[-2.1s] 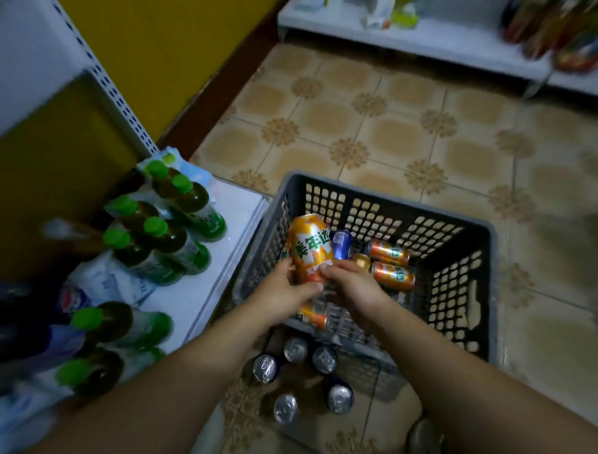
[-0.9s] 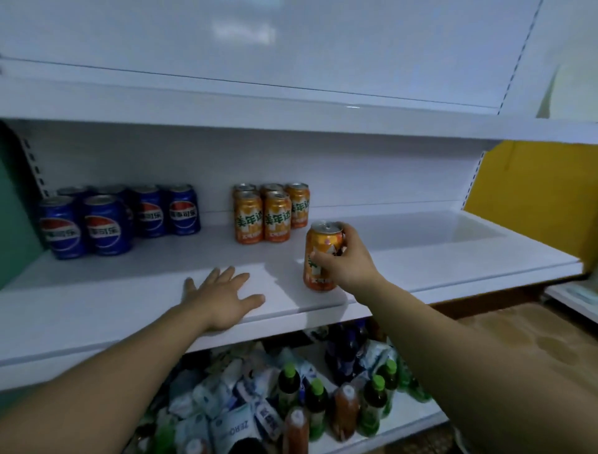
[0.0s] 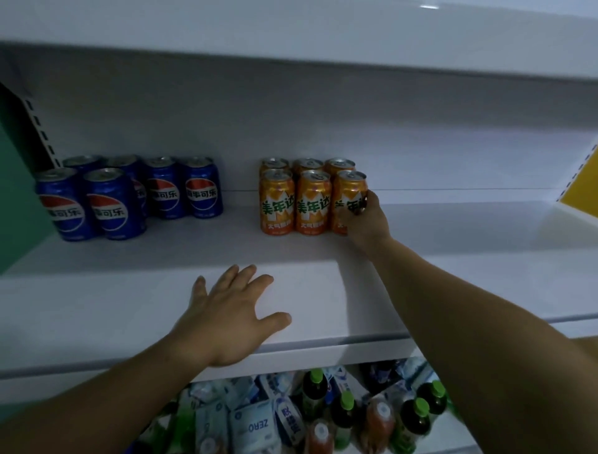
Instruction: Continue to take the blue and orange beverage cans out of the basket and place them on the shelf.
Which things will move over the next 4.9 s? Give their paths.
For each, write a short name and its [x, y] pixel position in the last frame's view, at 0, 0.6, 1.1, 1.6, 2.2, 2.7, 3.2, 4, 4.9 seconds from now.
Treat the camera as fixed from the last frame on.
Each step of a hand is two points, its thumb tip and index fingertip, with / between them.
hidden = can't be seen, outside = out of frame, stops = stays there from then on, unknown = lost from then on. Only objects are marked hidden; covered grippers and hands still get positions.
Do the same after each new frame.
orange soda can: [349, 201] [331, 198] stops
orange soda can: outside outside outside outside outside outside outside outside [395, 205]
left hand: [286, 311]/[270, 269] [304, 305]/[278, 263] outside outside outside outside outside [488, 312]/[453, 267] [397, 297]/[364, 258]
right hand: [338, 206]/[355, 194] [414, 248]/[437, 230] outside outside outside outside outside [577, 271]/outside [382, 218]/[405, 184]

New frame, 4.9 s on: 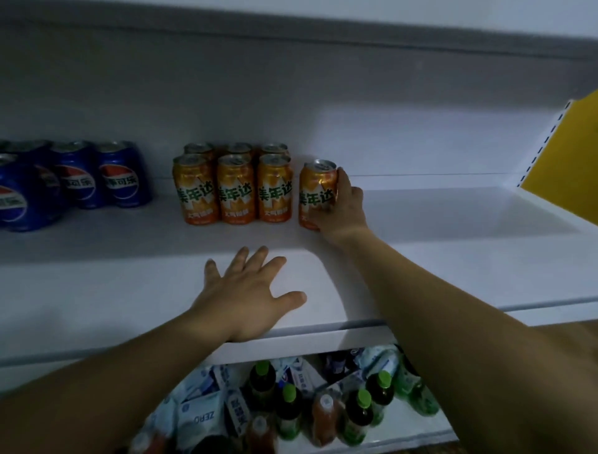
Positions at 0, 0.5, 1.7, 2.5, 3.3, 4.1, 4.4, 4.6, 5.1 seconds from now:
orange soda can: [318, 194] [309, 176] hidden hidden hidden hidden [327, 175] stops
orange soda can: outside outside outside outside outside outside [468, 280] [356, 259] [316, 213]
left hand: [302, 291]/[283, 250] [300, 292]/[281, 253] outside outside outside outside [471, 301]/[472, 223] [368, 281]/[357, 212] [319, 225]/[313, 169]
right hand: [307, 208]/[335, 172] [308, 188]/[317, 180] outside outside outside [582, 435]/outside [442, 326]/[471, 270] [341, 306]/[365, 248] [337, 280]/[354, 251]

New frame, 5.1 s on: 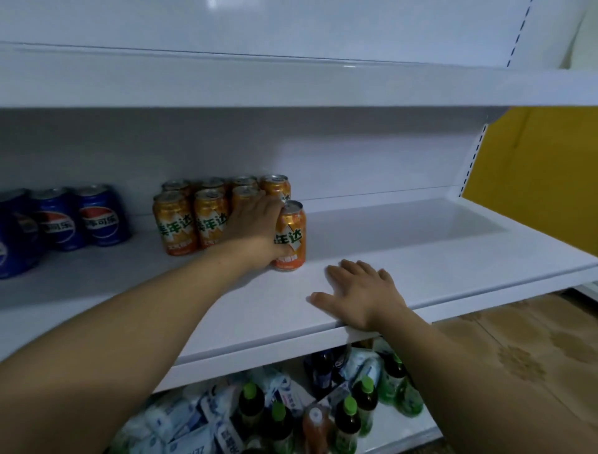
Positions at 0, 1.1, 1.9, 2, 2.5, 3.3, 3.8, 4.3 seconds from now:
orange soda can: [289, 235] [278, 210] stops
orange soda can: outside outside outside outside outside outside outside [376, 283]
left hand: [293, 245]/[283, 197] [310, 237]/[305, 193] outside outside outside outside [597, 440]/[566, 370] [333, 318]/[316, 277]
right hand: [312, 292]/[326, 266] [325, 286]/[338, 277] outside outside outside outside [590, 380]/outside [374, 270]/[391, 234]

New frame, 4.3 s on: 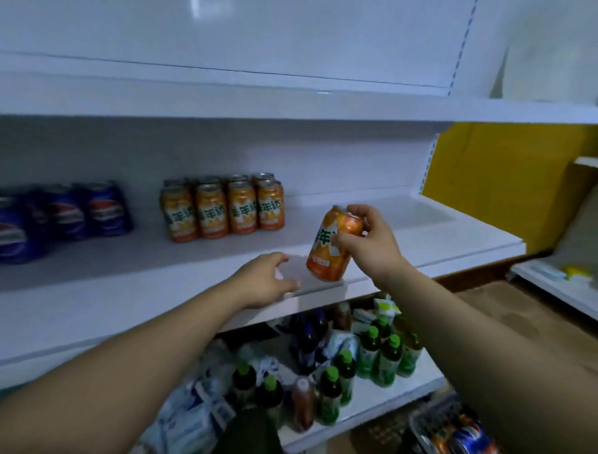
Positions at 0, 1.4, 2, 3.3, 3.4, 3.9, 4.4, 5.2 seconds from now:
orange soda can: [334, 243] [156, 230] stops
blue Pepsi can: [469, 439] [469, 439] [469, 439] [469, 439] [469, 439] [456, 429] [502, 382] [271, 279]
left hand: [303, 279]/[288, 252] [159, 298]/[144, 273] [278, 279]/[267, 249] outside/[456, 432] [466, 453]/[453, 433] [449, 446]/[447, 436] [489, 404]/[480, 376] [253, 305]/[246, 264]
right hand: [333, 239]/[345, 211] [158, 235]/[167, 193] [311, 229]/[334, 207] outside [487, 449]/outside [455, 419]/[470, 427] [506, 379]/[518, 379] [262, 267]/[298, 234]

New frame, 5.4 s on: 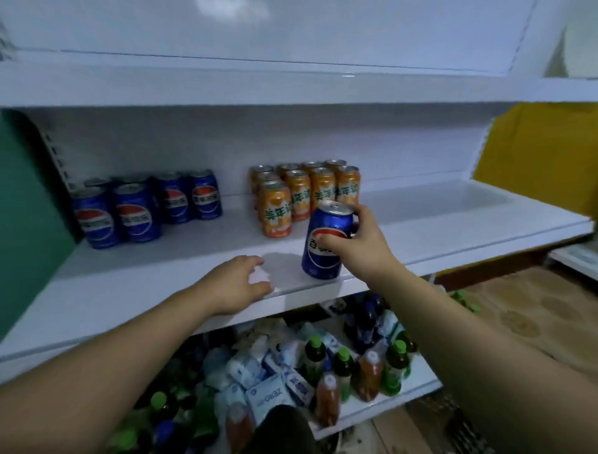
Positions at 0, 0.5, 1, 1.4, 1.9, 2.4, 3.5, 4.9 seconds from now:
blue Pepsi can: [327, 240] [194, 242] [166, 221] [162, 215] [160, 212] [147, 213] stops
orange soda can: [524, 414] [524, 414] [524, 414] [524, 414] [524, 414] [524, 414] [524, 414] [503, 414]
left hand: [275, 282]/[263, 256] [132, 301]/[113, 277] [129, 303]/[108, 279] [125, 304]/[104, 279] [124, 302]/[104, 278] [176, 290]/[155, 264] [568, 421]/[545, 383] [498, 416]/[486, 401]
right hand: [316, 237]/[339, 207] [171, 246]/[189, 210] [141, 222]/[160, 194] [138, 219]/[155, 191] [133, 220]/[156, 194] [240, 211]/[247, 179] outside [493, 410]/[515, 407]

